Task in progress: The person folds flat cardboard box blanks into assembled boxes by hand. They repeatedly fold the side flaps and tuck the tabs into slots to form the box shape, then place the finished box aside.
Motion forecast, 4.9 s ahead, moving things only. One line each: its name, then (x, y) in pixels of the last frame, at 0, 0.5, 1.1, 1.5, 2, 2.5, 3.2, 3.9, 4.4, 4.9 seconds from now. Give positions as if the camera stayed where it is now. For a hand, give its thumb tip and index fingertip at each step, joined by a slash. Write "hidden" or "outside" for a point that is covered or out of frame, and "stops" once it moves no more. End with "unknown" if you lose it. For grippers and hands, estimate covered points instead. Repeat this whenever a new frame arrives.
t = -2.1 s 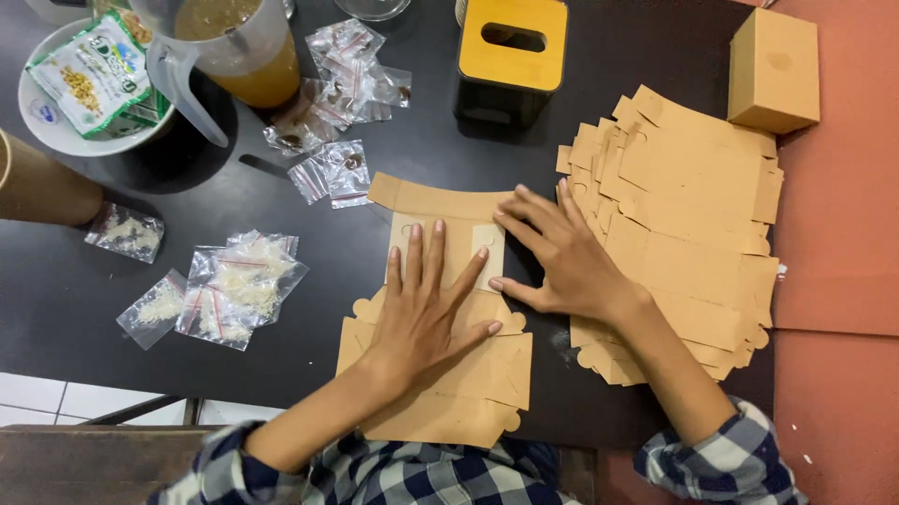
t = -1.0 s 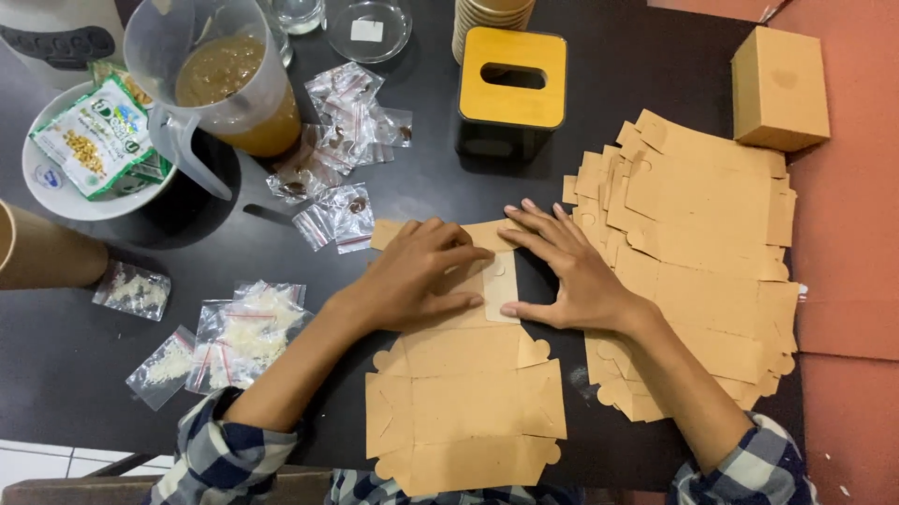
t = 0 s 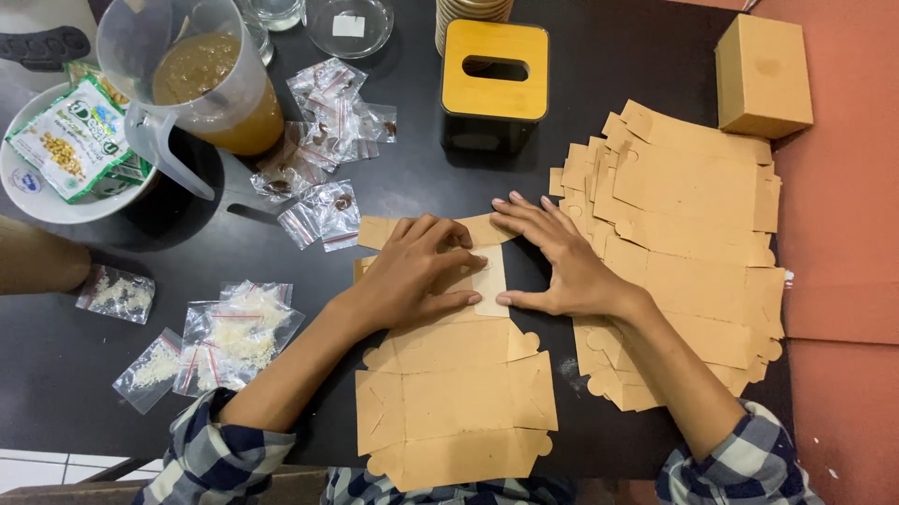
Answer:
left hand: (478, 296)/(475, 271) (478, 295)/(477, 269) (379, 238)/(382, 209) (360, 288)/(361, 260) (418, 280)/(428, 259) (458, 287)/(486, 271) (465, 296)/(483, 271) stops
right hand: (494, 303)/(486, 218) (495, 300)/(488, 222) (494, 291)/(485, 229) (495, 299)/(486, 232) (496, 309)/(486, 233) (499, 304)/(486, 233) (499, 321)/(489, 225) (499, 288)/(489, 219) (500, 320)/(487, 219) (500, 254)/(491, 219)

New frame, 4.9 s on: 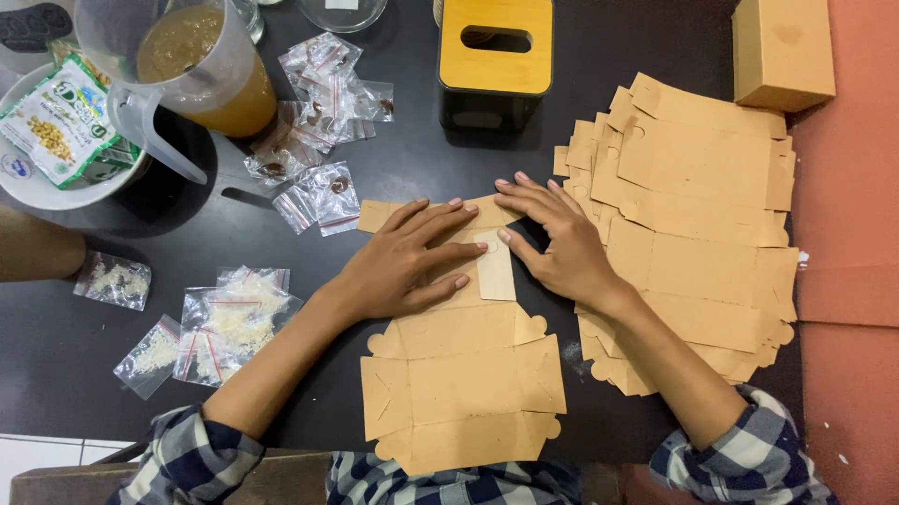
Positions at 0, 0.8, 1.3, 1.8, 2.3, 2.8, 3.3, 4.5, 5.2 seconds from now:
left hand: (466, 280)/(484, 255) (468, 280)/(478, 243) (394, 243)/(405, 233) (388, 275)/(386, 233) (389, 281)/(385, 234) (391, 287)/(389, 234) (393, 295)/(392, 228) (393, 297)/(390, 230) (392, 288)/(390, 227)
right hand: (502, 236)/(492, 200) (501, 263)/(492, 201) (482, 278)/(420, 273) (477, 282)/(409, 288) (482, 280)/(417, 291) (477, 280)/(417, 289) stops

